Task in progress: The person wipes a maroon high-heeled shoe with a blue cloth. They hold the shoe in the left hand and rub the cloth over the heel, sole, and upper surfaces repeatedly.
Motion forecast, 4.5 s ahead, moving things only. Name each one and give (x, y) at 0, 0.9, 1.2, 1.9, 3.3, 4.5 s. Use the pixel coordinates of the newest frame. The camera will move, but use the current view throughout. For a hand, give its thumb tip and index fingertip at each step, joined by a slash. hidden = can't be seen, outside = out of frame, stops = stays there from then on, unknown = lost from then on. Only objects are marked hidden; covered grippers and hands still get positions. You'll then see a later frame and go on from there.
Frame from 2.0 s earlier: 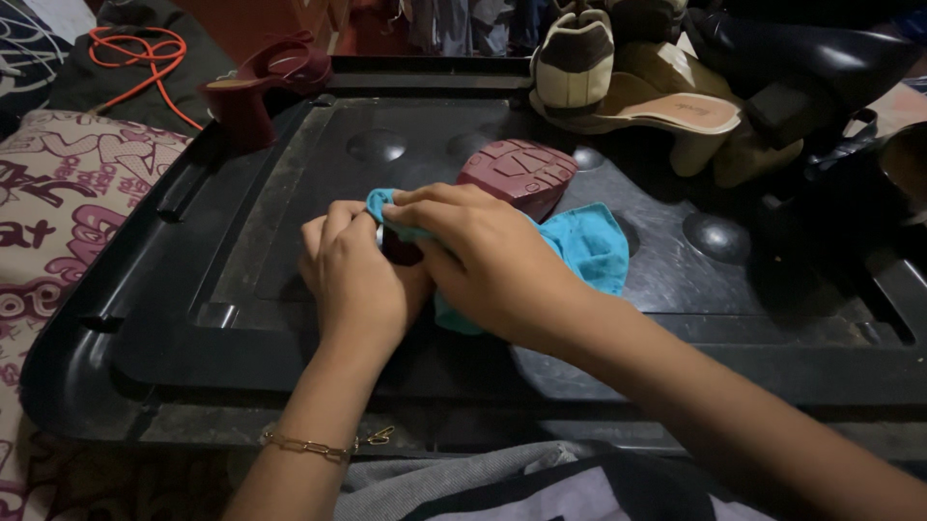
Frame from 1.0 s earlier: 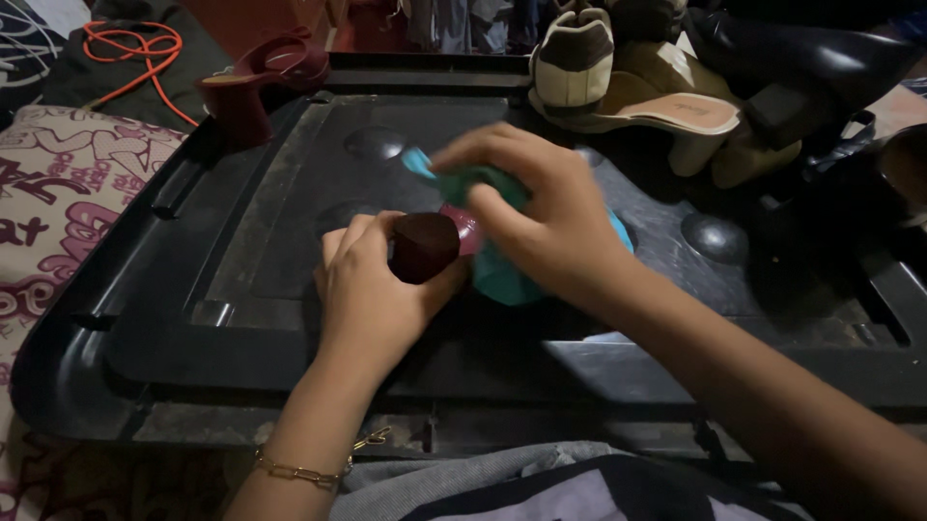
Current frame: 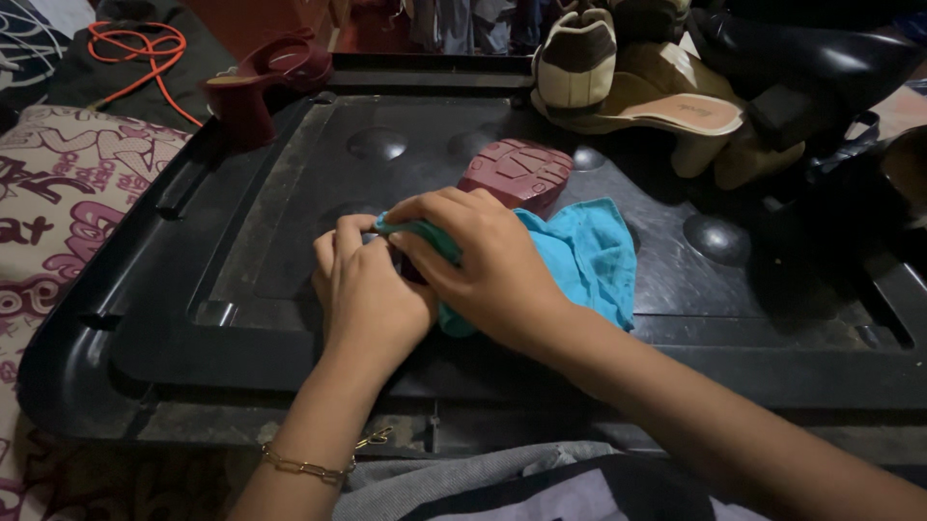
maroon high-heeled shoe: (490, 184) (479, 194) (476, 191) (442, 249) (475, 195) (495, 183)
blue cloth: (575, 258) (589, 259) (592, 259) (501, 216) (574, 252) (570, 254)
left hand: (430, 274)/(405, 254) (443, 275)/(424, 256) (450, 278)/(426, 253) (478, 280)/(436, 254) (447, 260)/(402, 214) (427, 274)/(388, 241)
right hand: (400, 244)/(395, 221) (422, 269)/(436, 218) (419, 270)/(449, 219) (446, 217)/(441, 169) (447, 273)/(414, 234) (395, 238)/(391, 218)

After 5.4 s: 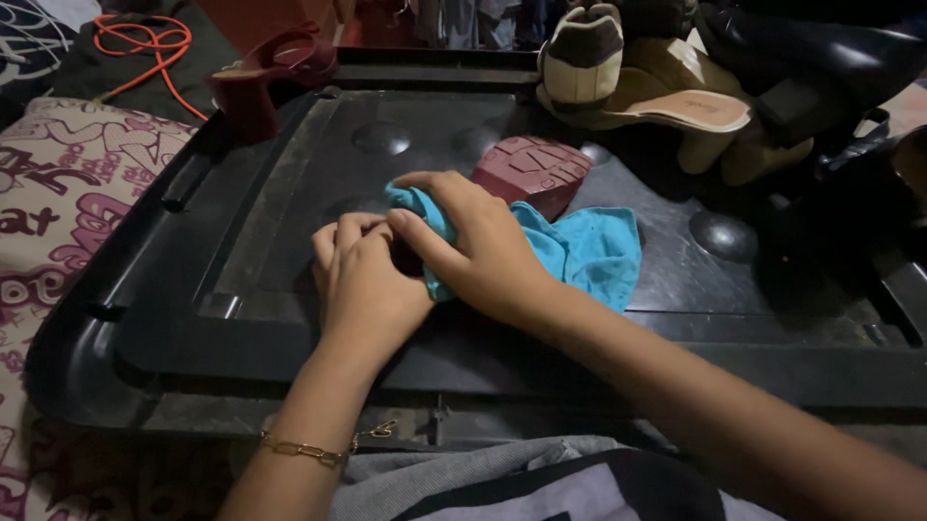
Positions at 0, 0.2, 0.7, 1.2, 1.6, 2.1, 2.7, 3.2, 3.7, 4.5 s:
maroon high-heeled shoe: (503, 182) (510, 182) (539, 169) (429, 242) (436, 234) (487, 223) (505, 196) (493, 227) (472, 233) (480, 193)
blue cloth: (572, 249) (575, 247) (574, 224) (535, 268) (536, 248) (650, 196) (612, 273) (707, 253) (660, 266) (685, 267)
left hand: (448, 263)/(408, 245) (448, 263)/(404, 235) (460, 278)/(402, 241) (476, 276)/(404, 253) (462, 271)/(400, 214) (441, 260)/(394, 203) (449, 282)/(401, 217) (464, 307)/(429, 250) (469, 300)/(450, 267) (445, 184)/(416, 186)
right hand: (393, 217)/(405, 184) (398, 213)/(423, 202) (366, 191)/(440, 217) (435, 192)/(376, 152) (406, 161)/(432, 174) (619, 94)/(623, 73) (459, 265)/(437, 225) (597, 195)/(575, 162) (517, 273)/(476, 212) (556, 254)/(520, 167)

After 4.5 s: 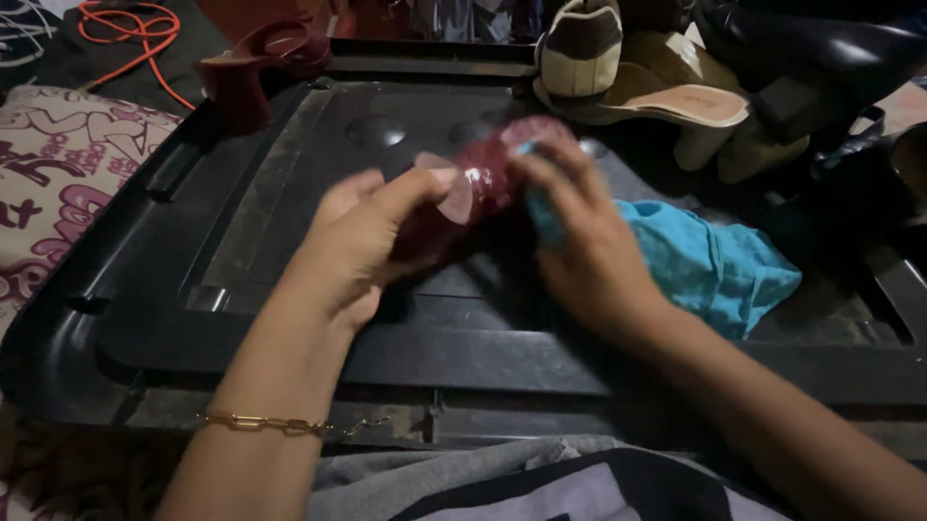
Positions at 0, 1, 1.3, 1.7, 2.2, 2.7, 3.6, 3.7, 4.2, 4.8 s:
maroon high-heeled shoe: (475, 185) (461, 187) (461, 187) (458, 189) (472, 188) (473, 186) (480, 189) (479, 189) (448, 198) (474, 192)
blue cloth: (684, 260) (683, 222) (683, 227) (662, 226) (689, 232) (693, 230) (695, 237) (695, 236) (649, 222) (685, 238)
left hand: (440, 175)/(410, 178) (435, 281)/(405, 194) (433, 282)/(406, 199) (434, 284)/(406, 200) (437, 287)/(414, 200) (434, 282)/(408, 182) (441, 284)/(414, 196) (439, 285)/(413, 197) (439, 284)/(411, 195) (434, 291)/(414, 202)
right hand: (552, 247)/(517, 158) (553, 167)/(525, 111) (553, 143)/(557, 89) (506, 176)/(485, 127) (597, 154)/(562, 102) (584, 147)/(554, 94) (599, 165)/(601, 133) (600, 163)/(601, 131) (501, 198)/(489, 157) (579, 151)/(583, 109)

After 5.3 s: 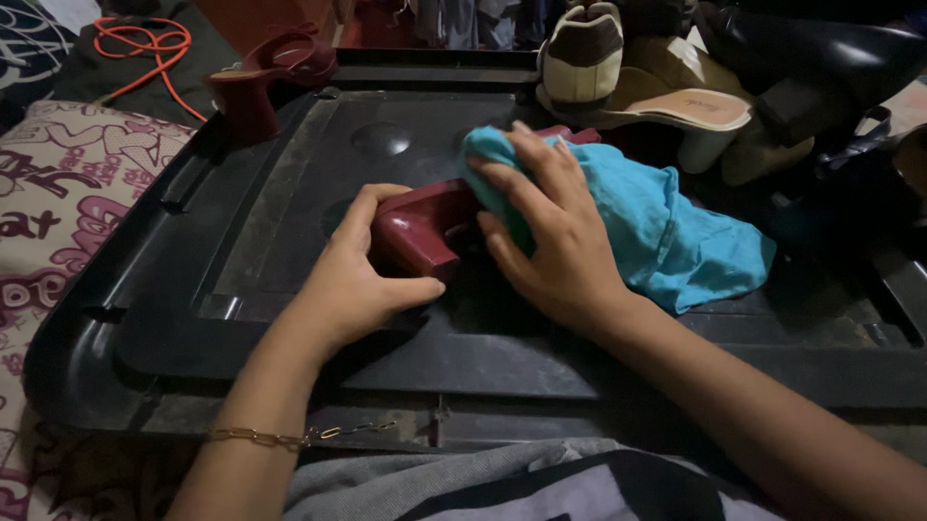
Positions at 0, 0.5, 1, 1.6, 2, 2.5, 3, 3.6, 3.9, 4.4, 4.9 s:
maroon high-heeled shoe: (455, 200) (473, 195) (463, 194) (465, 196) (467, 196) (479, 192) stops
blue cloth: (652, 224) (683, 238) (658, 224) (664, 226) (589, 217) (700, 190) (672, 228) (713, 198) (616, 202) (590, 293) (683, 152)
right hand: (487, 222)/(483, 162) (577, 157)/(592, 113) (508, 191)/(480, 147) (536, 202)/(570, 95) (608, 264)/(596, 203) (704, 140)/(710, 96) (676, 160)/(670, 157) (615, 126)/(618, 80) (602, 107)/(596, 73) (552, 239)/(562, 207) (656, 163)/(668, 180)

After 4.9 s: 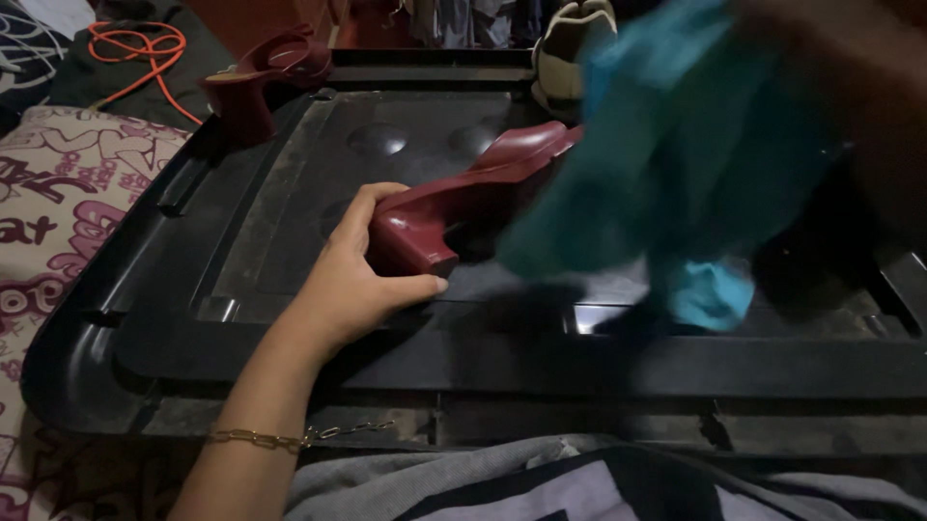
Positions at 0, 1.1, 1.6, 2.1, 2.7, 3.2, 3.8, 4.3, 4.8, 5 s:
maroon high-heeled shoe: (469, 192) (470, 191) (429, 208) (455, 195) (479, 194) (475, 193) (474, 198) (442, 216) (484, 200) (479, 200)
blue cloth: (674, 152) (693, 173) (638, 265) (680, 221) (602, 349) (705, 218) (640, 284) (632, 242) (621, 229) (678, 243)
right hand: (646, 163)/(659, 179) (689, 128)/(675, 157) (690, 122)/(675, 153) (690, 125)/(653, 138) (634, 274)/(644, 237) (672, 138)/(651, 132) (570, 149)/(561, 98) (502, 205)/(461, 166) (617, 141)/(584, 131) (601, 145)/(578, 101)

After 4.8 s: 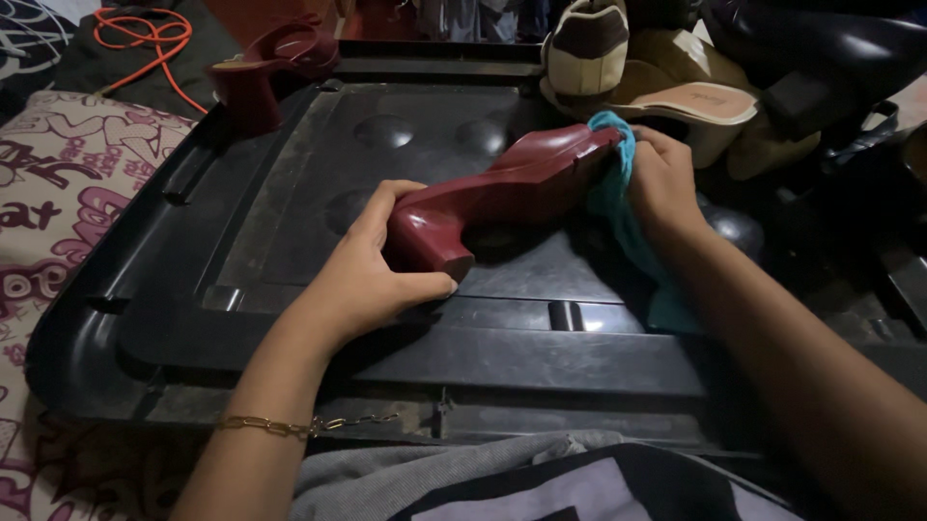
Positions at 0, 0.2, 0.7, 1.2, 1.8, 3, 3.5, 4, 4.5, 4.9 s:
maroon high-heeled shoe: (492, 192) (488, 193) (430, 235) (485, 197) (491, 191) (493, 193) (488, 192) (495, 192) (492, 198) (486, 195)
blue cloth: (630, 224) (689, 239) (619, 235) (684, 220) (640, 240) (644, 248) (697, 225) (638, 243) (626, 231) (667, 211)
right hand: (628, 136)/(594, 125) (613, 139)/(589, 93) (477, 234)/(420, 192) (596, 145)/(570, 111) (625, 136)/(600, 110) (617, 159)/(606, 133) (609, 144)/(590, 89) (622, 110)/(597, 129) (613, 127)/(588, 117) (540, 165)/(518, 132)

